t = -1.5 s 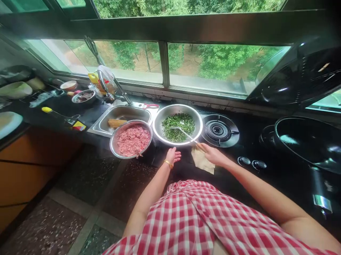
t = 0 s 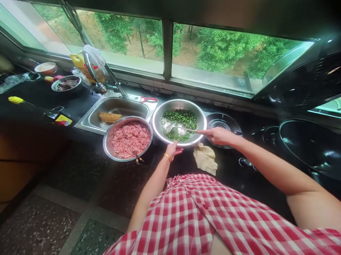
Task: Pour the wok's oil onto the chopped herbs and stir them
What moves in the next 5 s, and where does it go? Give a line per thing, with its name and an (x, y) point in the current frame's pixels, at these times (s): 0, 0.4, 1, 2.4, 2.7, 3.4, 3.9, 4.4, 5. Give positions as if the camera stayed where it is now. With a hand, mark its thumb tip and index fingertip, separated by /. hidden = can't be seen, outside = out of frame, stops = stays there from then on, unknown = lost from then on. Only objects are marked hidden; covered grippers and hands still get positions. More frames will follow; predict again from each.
metal spatula with wooden handle: (192, 131) (202, 120) (201, 142) (207, 129) (198, 139) (194, 134) (197, 128) (203, 124) (187, 132)
right hand: (208, 137)/(197, 132) (213, 132)/(207, 125) (222, 151)/(213, 143) (221, 138)/(214, 133) (216, 143)/(208, 139) (209, 145)/(202, 137) (207, 138)/(202, 131) (209, 136)/(207, 129) (206, 141)/(194, 134)

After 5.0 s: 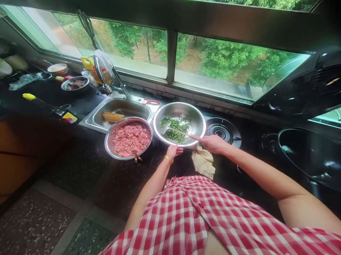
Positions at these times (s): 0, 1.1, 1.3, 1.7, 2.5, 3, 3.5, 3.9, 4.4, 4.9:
metal spatula with wooden handle: (186, 135) (204, 130) (198, 137) (197, 143) (205, 143) (207, 127) (198, 124) (187, 136) (195, 139) (191, 134)
right hand: (204, 144)/(192, 136) (218, 142)/(215, 136) (215, 148)/(210, 141) (213, 154)/(207, 147) (230, 158)/(223, 148) (219, 139)/(216, 133) (207, 135)/(202, 130) (205, 144)/(193, 136) (217, 152)/(209, 144) (205, 147)/(198, 138)

